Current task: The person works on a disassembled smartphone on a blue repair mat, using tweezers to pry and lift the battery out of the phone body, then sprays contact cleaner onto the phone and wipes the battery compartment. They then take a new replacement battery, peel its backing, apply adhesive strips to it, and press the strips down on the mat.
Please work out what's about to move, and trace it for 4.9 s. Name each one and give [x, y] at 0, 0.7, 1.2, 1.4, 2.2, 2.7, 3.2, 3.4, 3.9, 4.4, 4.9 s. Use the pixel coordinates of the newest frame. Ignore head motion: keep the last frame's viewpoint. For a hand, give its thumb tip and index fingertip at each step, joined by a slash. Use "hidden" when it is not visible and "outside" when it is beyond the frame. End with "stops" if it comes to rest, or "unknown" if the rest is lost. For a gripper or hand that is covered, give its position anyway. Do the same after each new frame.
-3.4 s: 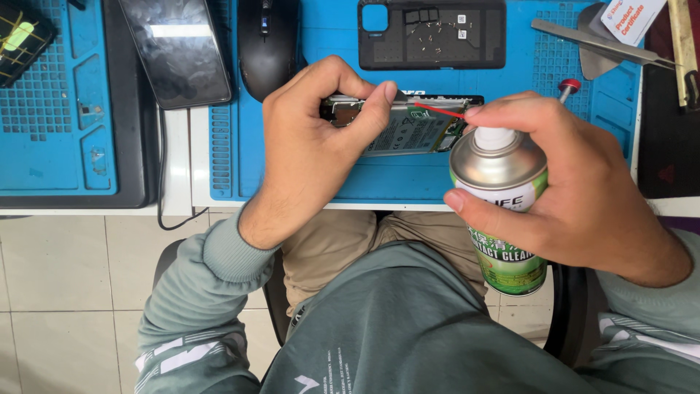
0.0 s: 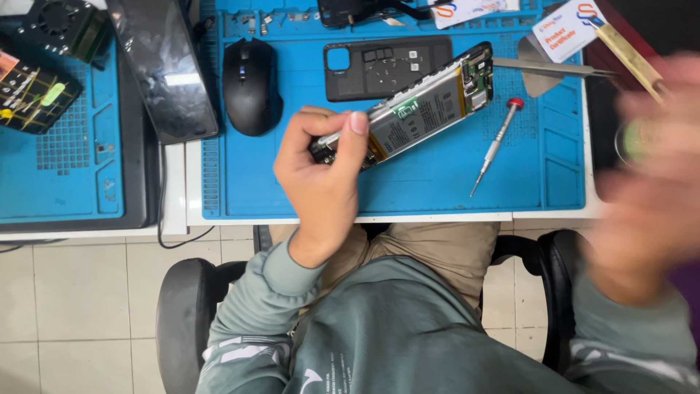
opened smartphone body: [402, 109] [404, 121] [429, 103] [425, 118] [423, 121] [424, 123] [425, 122] [424, 123] stops
white and yellow Oppo battery: [416, 116] [412, 124] [435, 103] [431, 119] [431, 126] [433, 126] [434, 125] [434, 125] stops
left hand: [362, 118]/[349, 126] [380, 105]/[386, 109] [429, 96]/outside [424, 111]/[424, 24] [431, 98]/[422, 18] [431, 99]/[421, 17] [430, 96]/[420, 15] [429, 96]/[419, 16] [432, 97]/[420, 17] [432, 99]/[418, 18] [425, 101]/[415, 18]

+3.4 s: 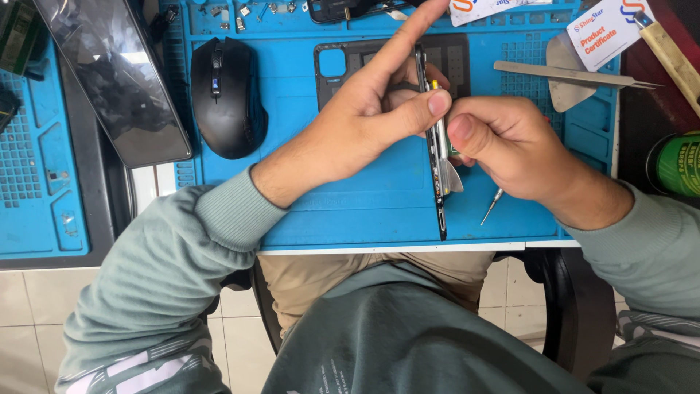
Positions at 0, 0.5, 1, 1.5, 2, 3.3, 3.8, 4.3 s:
opened smartphone body: [431, 140] [431, 141] [430, 144] [428, 144] [428, 145] [384, 116] [373, 82] [410, 108]
white and yellow Oppo battery: [442, 139] [442, 138] [444, 139] [446, 139] [450, 139] [467, 98] [454, 56] [453, 73]
left hand: [438, 112]/[428, 9] [441, 111]/[429, 9] [441, 113]/[427, 11] [433, 115]/[423, 11] [435, 113]/[422, 11] [350, 55]/[393, 10] [323, 16]/outside [396, 74]/outside
right hand: [459, 127]/[444, 146] [461, 126]/[449, 148] [463, 126]/[452, 149] [464, 126]/[460, 155] [467, 128]/[459, 153] [547, 78]/[535, 126] [478, 91]/outside [433, 124]/[466, 8]

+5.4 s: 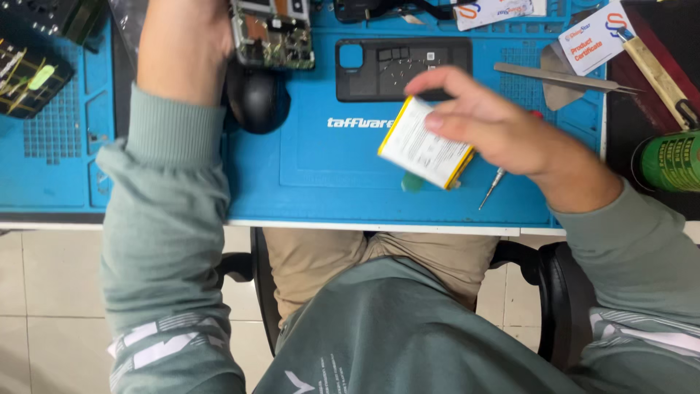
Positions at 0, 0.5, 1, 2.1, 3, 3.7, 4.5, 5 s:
white and yellow Oppo battery: [428, 142] [399, 159] [388, 164] [387, 153] stops
right hand: [432, 118]/[408, 89] [403, 196]/[377, 118] [412, 193]/[385, 122] [408, 182]/[409, 117] [421, 151]/[414, 111] [392, 127]/[396, 105] [402, 145]/[399, 114] [402, 180]/[399, 127]

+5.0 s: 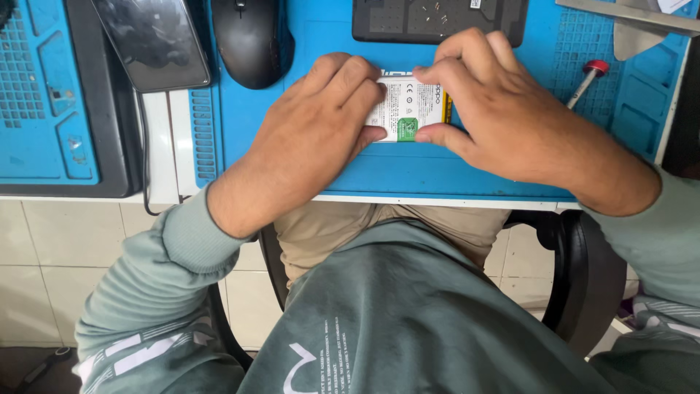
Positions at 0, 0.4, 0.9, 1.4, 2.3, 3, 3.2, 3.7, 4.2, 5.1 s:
white and yellow Oppo battery: [407, 109] [408, 109] [400, 110] [379, 111] [412, 107] [416, 105] [411, 106] [401, 109] [416, 120] [419, 128]
left hand: [382, 137]/[380, 93] [383, 134]/[381, 90] [365, 134]/[384, 92] [350, 130]/[390, 91] [408, 127]/[399, 79] [392, 135]/[414, 64] [395, 131]/[411, 60] [399, 123]/[391, 77] [406, 136]/[394, 88] [378, 107]/[369, 82]
right hand: [423, 140]/[424, 76] [421, 136]/[410, 74] [397, 133]/[399, 74] [363, 123]/[350, 34] [413, 130]/[429, 71] [411, 146]/[430, 75] [410, 141]/[431, 74] [421, 136]/[426, 64] [459, 114]/[441, 65] [468, 96]/[468, 87]

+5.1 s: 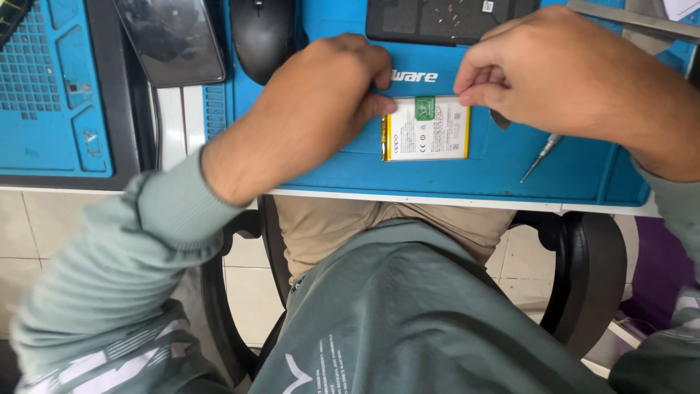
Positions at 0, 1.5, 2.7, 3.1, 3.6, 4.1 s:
white and yellow Oppo battery: [427, 128] [431, 139] [431, 145] [425, 132] stops
left hand: [388, 107]/[379, 82] [404, 136]/[410, 123] [419, 125]/[416, 116] [401, 116]/[402, 115] [404, 112]/[401, 113] [408, 109]/[404, 110]
right hand: [476, 97]/[475, 88] [457, 128]/[445, 116] [445, 125]/[432, 114] [459, 117]/[439, 104] [449, 113]/[435, 99] [440, 111]/[427, 98]

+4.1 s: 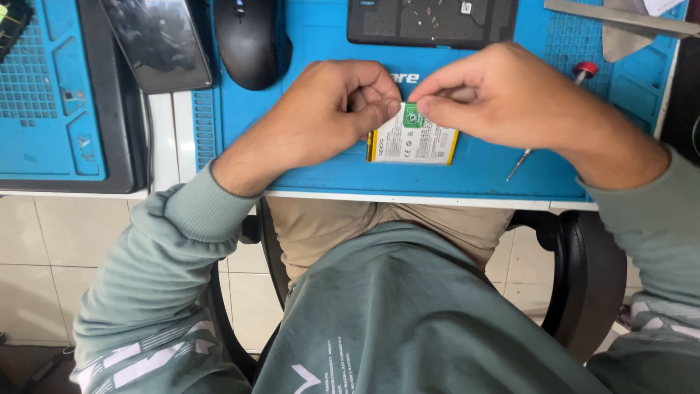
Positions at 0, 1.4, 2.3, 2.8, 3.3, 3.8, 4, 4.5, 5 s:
white and yellow Oppo battery: [413, 132] [409, 110] [385, 62] [394, 54] [394, 55] [410, 84] [414, 87] [420, 79] [429, 53]
left hand: [395, 110]/[391, 111] [383, 116]/[397, 85] [359, 69]/[371, 37] [373, 71]/[377, 26] [373, 73]/[376, 29] [392, 92]/[397, 58] [397, 91]/[400, 56] [393, 67]/[405, 41] [298, 5]/[312, 11]
right hand: [428, 112]/[416, 100] [441, 98]/[439, 83] [461, 79]/[429, 63] [452, 69]/[434, 56] [443, 55]/[429, 51] [448, 76]/[436, 56] [441, 67]/[443, 64] [463, 35]/[442, 53] [461, 88]/[441, 42]

